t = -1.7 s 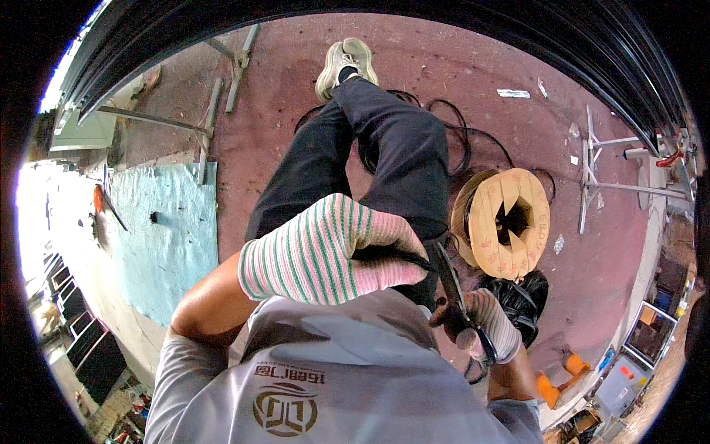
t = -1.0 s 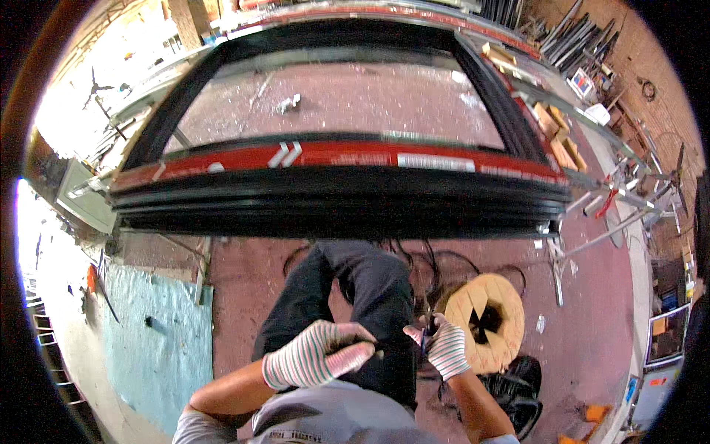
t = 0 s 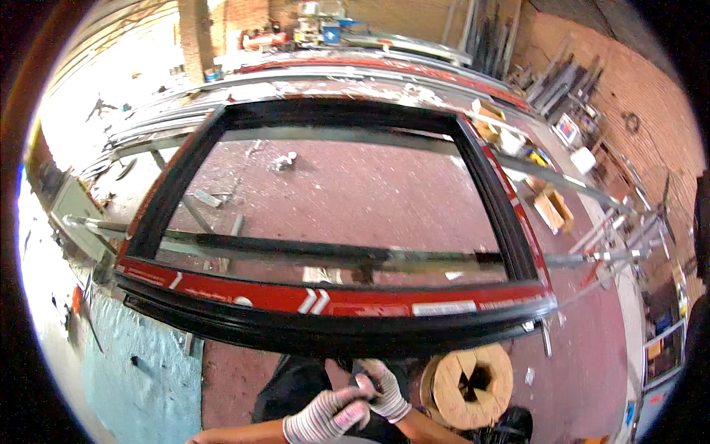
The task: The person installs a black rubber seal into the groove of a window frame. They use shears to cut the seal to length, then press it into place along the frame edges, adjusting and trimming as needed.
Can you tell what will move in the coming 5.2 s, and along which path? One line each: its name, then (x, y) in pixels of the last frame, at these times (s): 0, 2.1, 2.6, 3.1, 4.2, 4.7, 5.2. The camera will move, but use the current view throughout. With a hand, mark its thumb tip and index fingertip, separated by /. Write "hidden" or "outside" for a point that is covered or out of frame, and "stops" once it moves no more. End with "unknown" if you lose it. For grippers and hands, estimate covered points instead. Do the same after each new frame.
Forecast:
long black rubber seal strip: (364, 391) outside outside outside (346, 442) outside (499, 441)
right hand: (358, 379)/(355, 364) (506, 434)/(506, 439) outside/(406, 436) (419, 441)/(416, 440) (520, 377)/(521, 376) outside (634, 410)/(637, 406)

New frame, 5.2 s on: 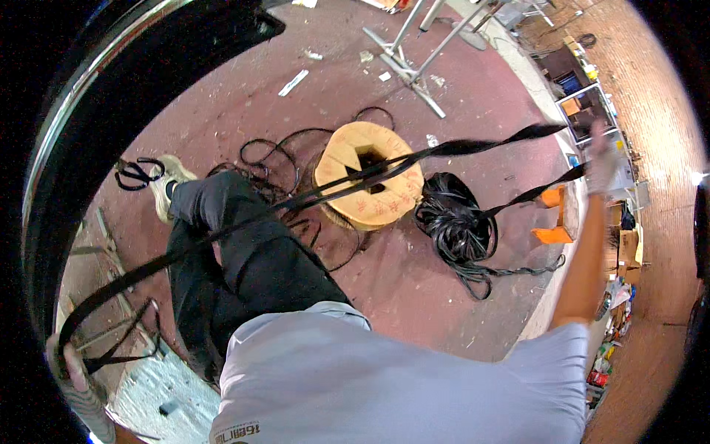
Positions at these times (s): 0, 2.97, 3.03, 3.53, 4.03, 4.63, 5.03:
long black rubber seal strip: (305, 202) (176, 285) (183, 261) (353, 335) (202, 304) (138, 270) (178, 317)
right hand: (582, 138)/(582, 134) (260, 183)/(259, 184) (283, 160)/(286, 161) (493, 85)/(488, 84) (375, 133)/(378, 127) (275, 221)/(265, 206) (215, 263)/(200, 226)

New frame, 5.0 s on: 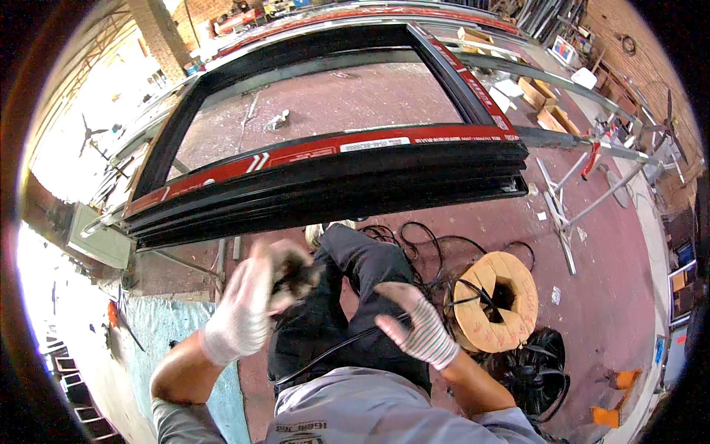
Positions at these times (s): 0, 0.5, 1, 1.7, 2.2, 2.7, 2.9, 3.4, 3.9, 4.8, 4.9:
long black rubber seal strip: (338, 346) (325, 359) (303, 280) (274, 274) (268, 280) (278, 272) (279, 268) (280, 272) (282, 264) (259, 268) (253, 270)
left hand: (291, 268)/(303, 276) (363, 262)/(363, 253) (411, 135)/(397, 122) (484, 142)/(466, 127) (479, 149)/(466, 132) (477, 145)/(466, 131) (470, 146)/(461, 132) (466, 146)/(467, 128) (474, 145)/(468, 122) (453, 164)/(418, 141) (436, 165)/(397, 142)
right hand: (379, 323)/(385, 290) (321, 322)/(312, 303) (298, 319)/(290, 315) (257, 296)/(249, 284) (260, 296)/(251, 288) (268, 296)/(260, 292) (271, 297)/(260, 289) (272, 295)/(263, 291) (277, 293)/(268, 287) (265, 306)/(259, 302) (263, 305)/(257, 302)

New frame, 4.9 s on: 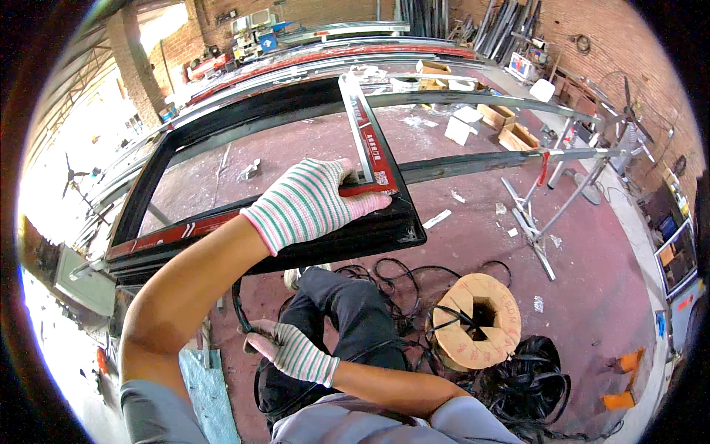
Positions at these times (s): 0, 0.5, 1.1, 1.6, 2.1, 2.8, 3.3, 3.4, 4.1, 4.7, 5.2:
long black rubber seal strip: (238, 305) (235, 301) (242, 299) (244, 297) (246, 295) (262, 300) (229, 315) (231, 309) (245, 303) (251, 294) (260, 281)
left hand: (383, 204)/(351, 188) (318, 218)/(305, 195) (314, 219)/(303, 195) (314, 218)/(301, 198) (296, 222)/(279, 203) (296, 224)/(264, 209) (245, 241)/(250, 228) (246, 240)/(250, 227) (260, 237)/(258, 227) (261, 236)/(261, 225) (260, 244)/(266, 223)
right hand: (249, 339)/(244, 337) (249, 330)/(242, 327) (260, 325)/(254, 319) (263, 319)/(256, 313) (268, 317)/(261, 314) (282, 316)/(274, 312) (448, 232)/(437, 210) (451, 223)/(441, 200) (409, 215)/(411, 189) (410, 215)/(406, 188) (407, 219)/(406, 193)

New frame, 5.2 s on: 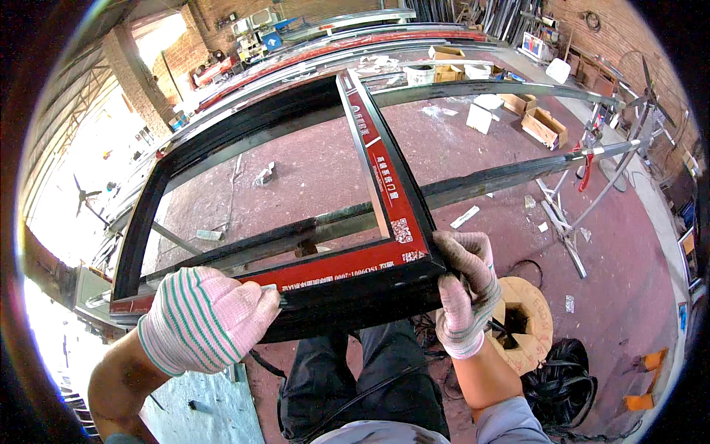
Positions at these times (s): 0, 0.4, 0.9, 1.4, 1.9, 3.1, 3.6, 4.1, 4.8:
long black rubber seal strip: (266, 364) (269, 361) (270, 365) (272, 374) (257, 399) (217, 362) (250, 355) (244, 359) (223, 365)
left hand: (261, 319)/(264, 292) (260, 318)/(263, 300) (258, 318)/(267, 294) (257, 313)/(274, 292) (210, 326)/(213, 283) (157, 317)/(149, 307) (146, 308)/(151, 306) (157, 307)/(159, 309) (163, 307)/(164, 310)
right hand: (444, 276)/(442, 238) (443, 279)/(441, 241) (443, 278)/(442, 238) (434, 320)/(453, 285) (298, 427)/(280, 404) (420, 249)/(405, 163) (461, 208)/(456, 168) (452, 203)/(457, 175) (422, 217)/(435, 191)

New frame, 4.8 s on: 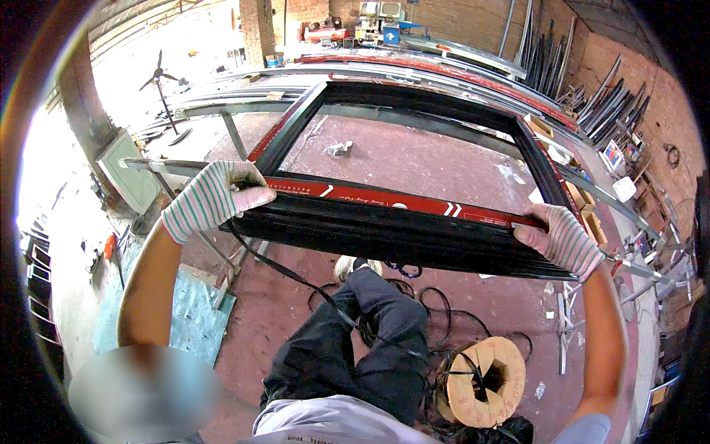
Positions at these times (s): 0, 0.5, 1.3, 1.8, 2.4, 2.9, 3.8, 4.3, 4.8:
long black rubber seal strip: (294, 276) (296, 276) (308, 277) (304, 276) (323, 288) (318, 283) (318, 283) (317, 282) (323, 285)
right hand: (519, 235)/(526, 225) (501, 231)/(511, 221) (469, 225)/(489, 217) (447, 222)/(470, 215) (429, 219)/(455, 216) (520, 231)/(519, 217) (503, 231)/(509, 219) (517, 234)/(516, 217) (542, 223)/(538, 216)

